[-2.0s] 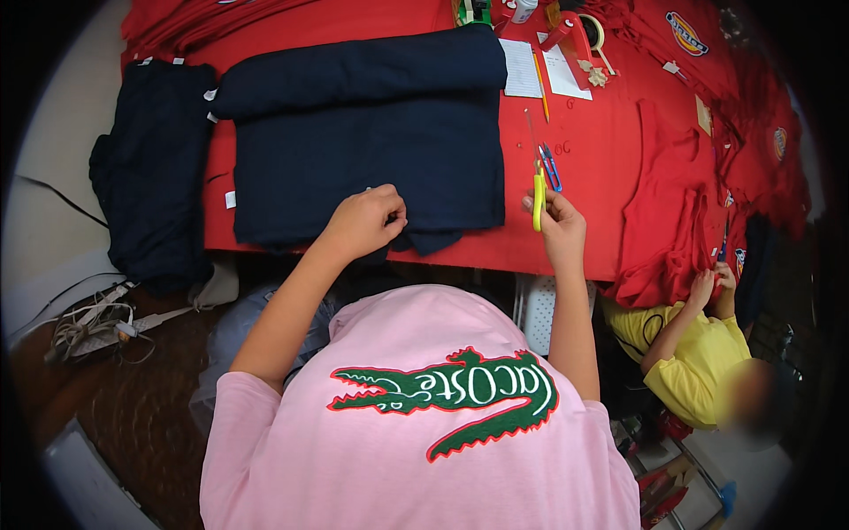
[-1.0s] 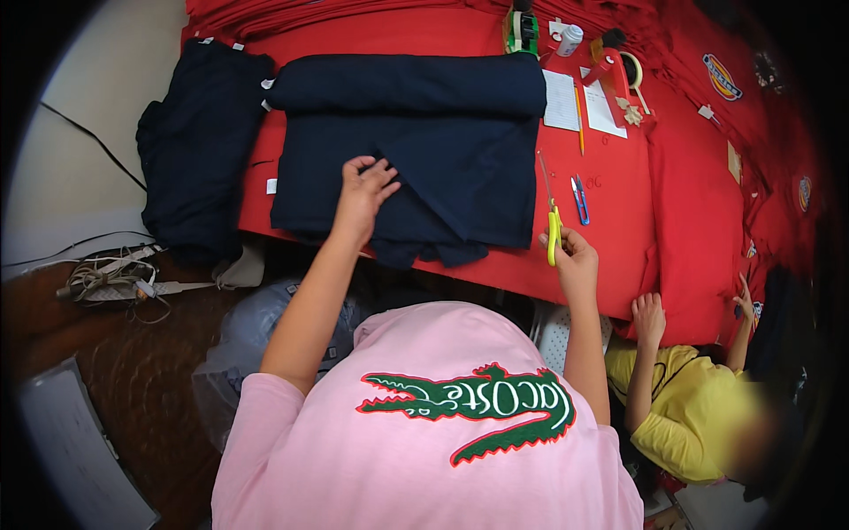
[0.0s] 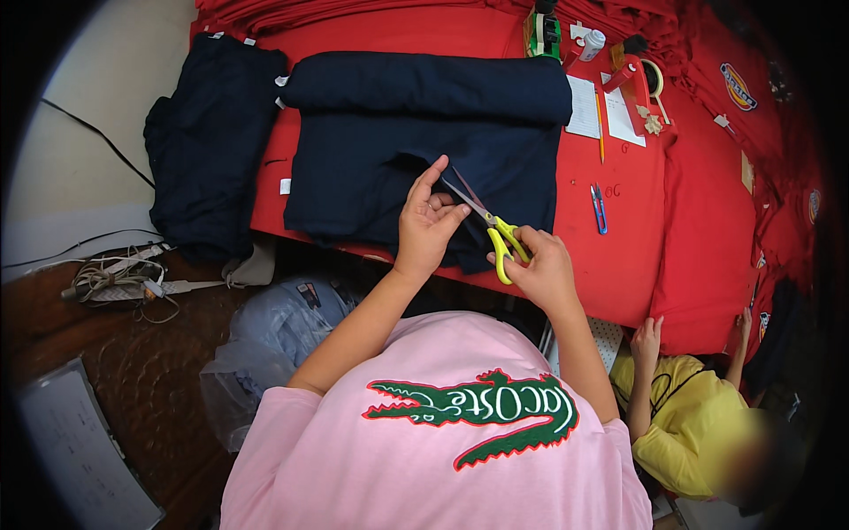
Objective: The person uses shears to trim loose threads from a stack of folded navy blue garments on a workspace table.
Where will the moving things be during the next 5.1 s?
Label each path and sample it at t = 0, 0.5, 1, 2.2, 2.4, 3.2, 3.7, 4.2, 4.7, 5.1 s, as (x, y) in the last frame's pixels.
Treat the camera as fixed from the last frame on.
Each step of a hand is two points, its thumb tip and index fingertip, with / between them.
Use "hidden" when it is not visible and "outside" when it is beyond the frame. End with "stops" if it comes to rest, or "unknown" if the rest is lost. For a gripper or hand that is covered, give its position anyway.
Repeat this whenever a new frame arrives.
yellow-handled shears: (492, 223) (499, 230) (492, 220) (479, 219) (481, 216) (473, 218) (457, 212) (485, 166) (520, 173) (404, 200)
navy blue garment: (422, 183) (420, 180) (420, 180) (417, 184) (416, 182) (414, 173) (409, 169) (395, 170) stops
left hand: (466, 211)/(446, 160) (467, 206)/(441, 160) (467, 213)/(439, 162) (458, 215)/(423, 165) (457, 216)/(423, 166) (439, 208)/(405, 168) (428, 212)/(392, 173) (440, 229)/(415, 199) (328, 227)/(321, 210) (346, 213)/(323, 200)
right hand: (496, 260)/(518, 252) (505, 261)/(518, 262) (500, 253)/(516, 248) (488, 251)/(505, 245) (491, 248)/(506, 243) (484, 249)/(498, 247) (470, 240)/(486, 231) (458, 205)/(470, 205) (505, 213)/(515, 215) (419, 226)/(431, 202)

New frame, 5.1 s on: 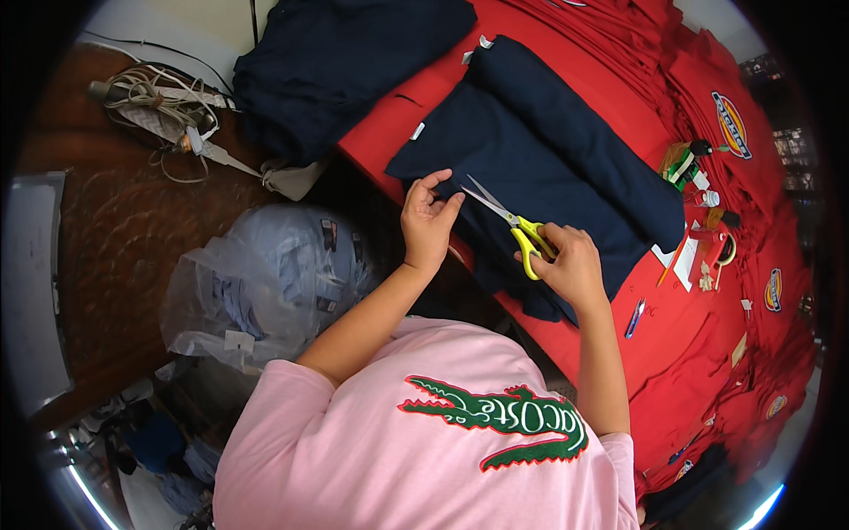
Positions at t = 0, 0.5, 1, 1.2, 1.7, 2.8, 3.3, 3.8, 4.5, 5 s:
yellow-handled shears: (515, 221) (490, 212) (486, 206) (482, 201) (484, 201) (516, 222) (495, 188) (571, 213) stops
blue thread snips: (635, 318) (635, 318) (635, 318) (635, 318) (635, 318) (635, 318) (635, 318) (635, 318) (615, 282) (426, 189)
left hand: (461, 199)/(448, 172) (461, 203)/(439, 156) (456, 193)/(434, 146) (456, 193)/(431, 144) (456, 193)/(429, 141) (407, 204)/(405, 204) (414, 195)/(405, 180) (408, 187)/(407, 180) (396, 184)/(391, 181) (403, 190)/(400, 184)
right hand: (524, 255)/(543, 242) (504, 245)/(521, 235) (495, 240)/(518, 236) (489, 237)/(515, 229) (495, 234)/(514, 228) (518, 256)/(533, 248) (521, 220)/(530, 195) (604, 251)/(612, 254) (608, 283)/(607, 272) (428, 200)/(440, 187)

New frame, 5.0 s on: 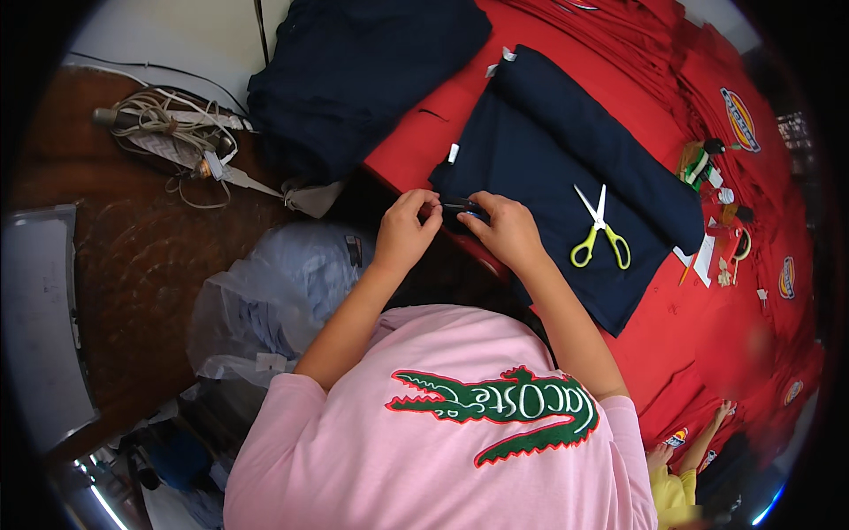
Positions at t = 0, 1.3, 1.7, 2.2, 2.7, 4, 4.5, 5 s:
yellow-handled shears: (600, 224) (600, 224) (600, 224) (600, 224) (600, 224) (653, 294) (640, 311) (657, 311)
blue thread snips: (462, 207) (481, 178) (456, 207) (455, 203) (655, 311) hidden (646, 328) (646, 328)
navy blue garment: (550, 205) (535, 194) (541, 200) (547, 199) (549, 210) (549, 210) (556, 215) (545, 215)
left hand: (436, 208)/(433, 202) (433, 209)/(425, 197) (422, 205)/(420, 201) (425, 208)/(423, 203) (366, 510)/outside (484, 226)/(488, 184) (436, 186)/(434, 178) (405, 170)/(399, 171)
right hand: (463, 217)/(472, 203) (469, 187)/(480, 184) (451, 215)/(465, 208) (449, 210)/(464, 207) (650, 302)/(649, 309) (638, 312)/(630, 302) (607, 314)/(616, 319) (625, 310)/(628, 313)

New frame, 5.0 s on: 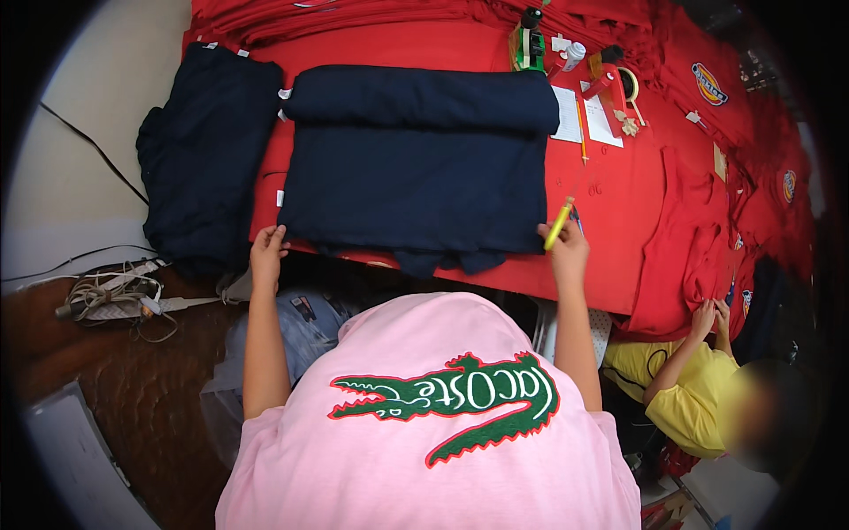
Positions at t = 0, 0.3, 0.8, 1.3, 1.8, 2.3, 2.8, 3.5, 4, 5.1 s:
yellow-handled shears: (566, 207) (486, 182) (562, 239) (637, 65) (604, 251) (557, 214) (521, 213) (503, 211) (500, 207) (486, 213)
navy blue garment: (414, 189) (416, 193) (415, 197) (408, 64) (421, 97) stops
navy blue garment: hidden hidden hidden (413, 184) (430, 187) (428, 192) (439, 193) (437, 192) (435, 190) (427, 188)
left hand: (283, 226)/(281, 229) (285, 219)/(295, 226) (275, 223)/(282, 231) (236, 91)/(249, 76) (444, 242)/(441, 236) (412, 173)/(407, 164) (468, 191)/(443, 148) (471, 204)/(442, 154) (469, 198)/(442, 156) (443, 195)/(415, 164)
right hand: (542, 225)/(550, 224) (458, 208)/(477, 200) (530, 254)/(550, 250) (591, 78)/(602, 80) (587, 273)/(586, 272) (556, 245)/(553, 233) (525, 243)/(536, 229) (510, 243)/(519, 231) (506, 239)/(518, 225) (498, 240)/(509, 230)

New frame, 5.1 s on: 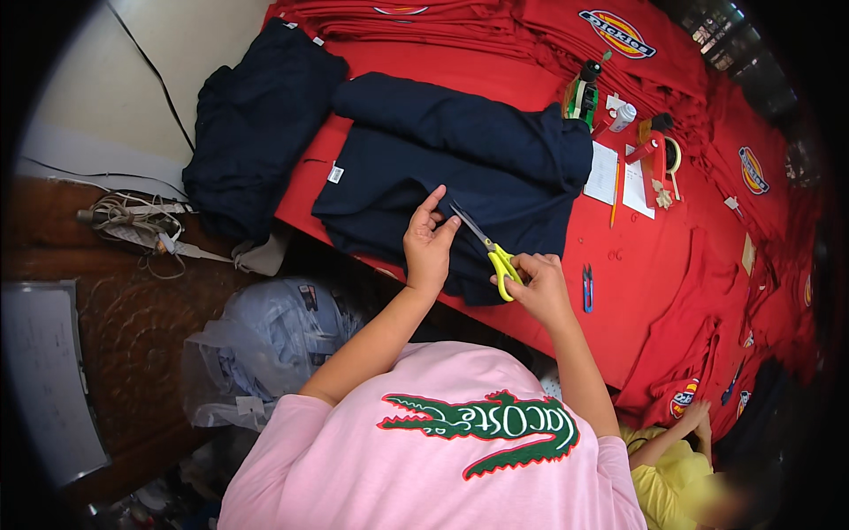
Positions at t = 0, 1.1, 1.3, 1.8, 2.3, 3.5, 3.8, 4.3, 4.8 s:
yellow-handled shears: (492, 249) (480, 248) (477, 244) (525, 226) (568, 238) (579, 265) (440, 233) (406, 226) (409, 226)
navy blue garment: (444, 212) (443, 211) (442, 207) (434, 202) (442, 211) (438, 214) (432, 202) (425, 190) (424, 192)
left hand: (458, 222)/(439, 186) (447, 224)/(426, 192) (451, 233)/(429, 197) (421, 268)/(407, 241) (313, 214)/(318, 200) (338, 230)/(343, 216) (375, 224)/(363, 202) (378, 227)/(347, 192) (376, 224)/(344, 191)
right hand: (501, 280)/(515, 273) (491, 279)/(501, 272) (490, 275)/(499, 267) (513, 254)/(522, 256) (538, 255)/(553, 249) (552, 273)/(566, 280) (448, 259)/(464, 245) (425, 245)/(434, 225) (423, 247)/(440, 235)

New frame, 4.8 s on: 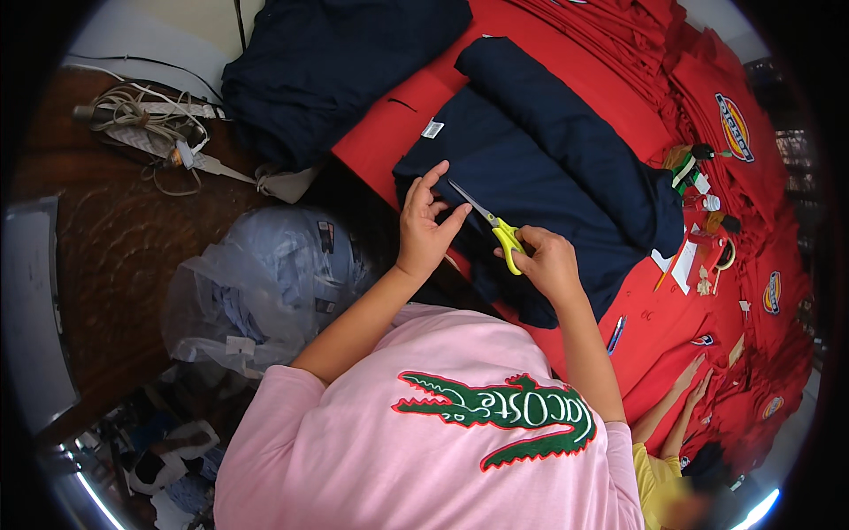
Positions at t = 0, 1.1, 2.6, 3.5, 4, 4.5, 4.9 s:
yellow-handled shears: (496, 224) (489, 212) (618, 330) (602, 333) (606, 327) (698, 314) (658, 318)
navy blue garment: (520, 192) (522, 190) (516, 219) (597, 160) (597, 160) (597, 160) hidden
navy blue garment: hidden hidden hidden (522, 224) (527, 222) (559, 217) (593, 161)
left hand: (466, 210)/(445, 162) (459, 199)/(437, 148) (375, 155)/(391, 139) (439, 282)/(448, 263) (402, 166)/(394, 164) (440, 58)/(448, 69) (493, 204)/(502, 195)
right hand: (505, 253)/(524, 245) (497, 243)/(522, 238) (585, 331)/(593, 334) (580, 338)/(592, 336) (586, 339)/(593, 336) (675, 321)/(678, 310) (636, 322)/(638, 320)

